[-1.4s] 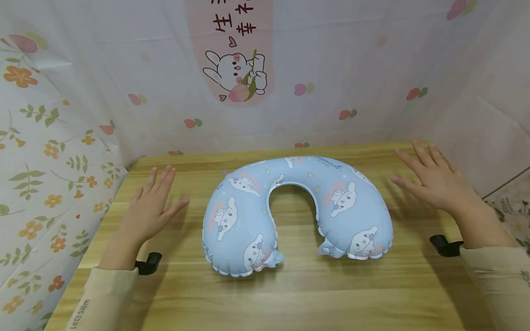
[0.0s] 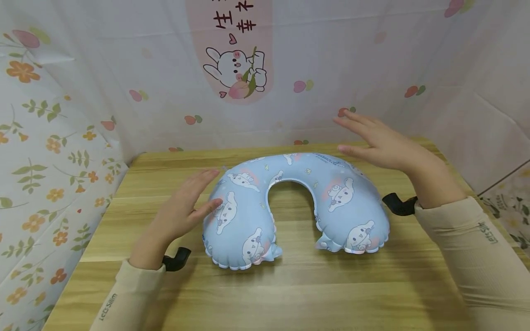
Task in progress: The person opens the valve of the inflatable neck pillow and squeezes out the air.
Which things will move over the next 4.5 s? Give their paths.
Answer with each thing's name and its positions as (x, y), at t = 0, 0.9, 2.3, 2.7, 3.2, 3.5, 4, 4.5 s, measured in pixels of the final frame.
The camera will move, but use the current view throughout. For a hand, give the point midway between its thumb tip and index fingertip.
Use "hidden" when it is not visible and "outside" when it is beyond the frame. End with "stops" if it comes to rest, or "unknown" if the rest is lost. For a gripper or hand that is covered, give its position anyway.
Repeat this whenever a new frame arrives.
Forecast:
left hand: (223, 188) (234, 198) (233, 205) unknown
right hand: (340, 134) (277, 139) unknown

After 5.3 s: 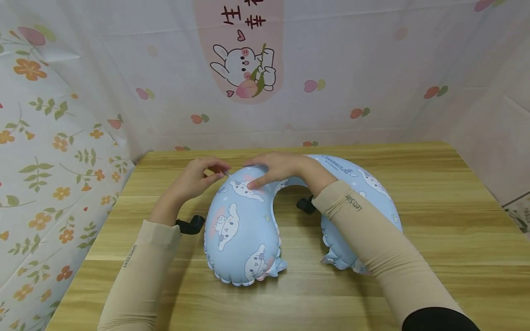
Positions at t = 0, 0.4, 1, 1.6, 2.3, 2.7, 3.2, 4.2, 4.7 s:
left hand: (229, 172) (229, 174) (225, 176) (226, 177) (232, 181) (233, 183) (234, 185) (236, 198) (238, 200)

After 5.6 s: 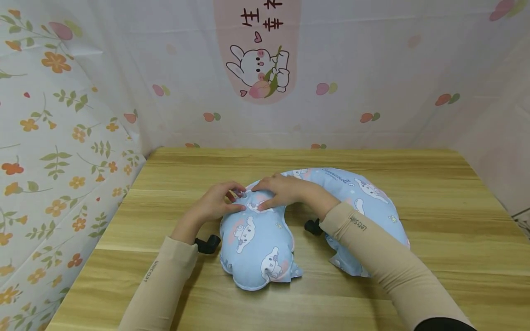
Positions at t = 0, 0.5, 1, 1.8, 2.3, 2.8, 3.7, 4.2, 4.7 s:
left hand: (248, 200) (248, 202) (249, 203) (249, 205) (248, 203) (243, 204) (246, 214) (247, 216) (246, 219)

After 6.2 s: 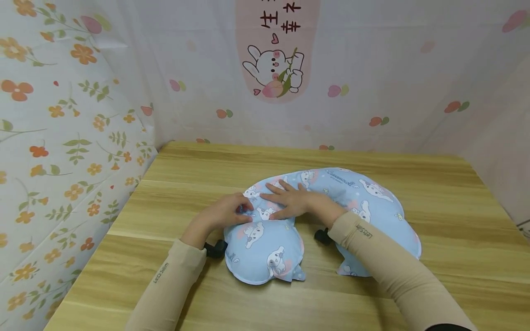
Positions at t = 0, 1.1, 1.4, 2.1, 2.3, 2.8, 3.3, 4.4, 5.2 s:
left hand: (254, 217) (256, 229) (256, 230) (256, 231) (256, 231) (255, 229) (256, 241) (252, 252) (250, 206)
right hand: (267, 207) (272, 219) (272, 220) (272, 222) (273, 221) (273, 225) (275, 241) (274, 249) (277, 242)

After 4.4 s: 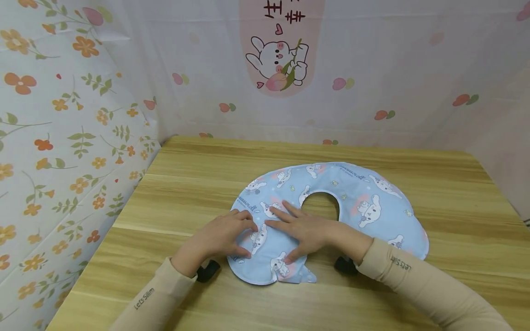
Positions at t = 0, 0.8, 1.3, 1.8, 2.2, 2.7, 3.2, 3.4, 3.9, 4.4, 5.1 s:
left hand: (255, 246) (253, 201) (260, 194) stops
right hand: (277, 243) (281, 237) (281, 204) (278, 206) (278, 206) (278, 204) (297, 193) (313, 192) (358, 196) (362, 215) (355, 220)

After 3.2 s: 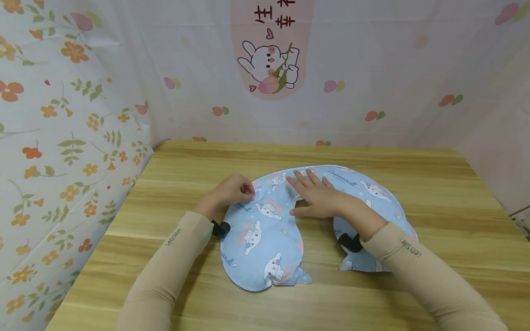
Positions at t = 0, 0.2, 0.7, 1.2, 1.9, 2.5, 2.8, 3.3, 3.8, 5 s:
right hand: (291, 195) (307, 193) (350, 196) (355, 215) (348, 220) (347, 222) (347, 223) (349, 206) (338, 188) (326, 197)

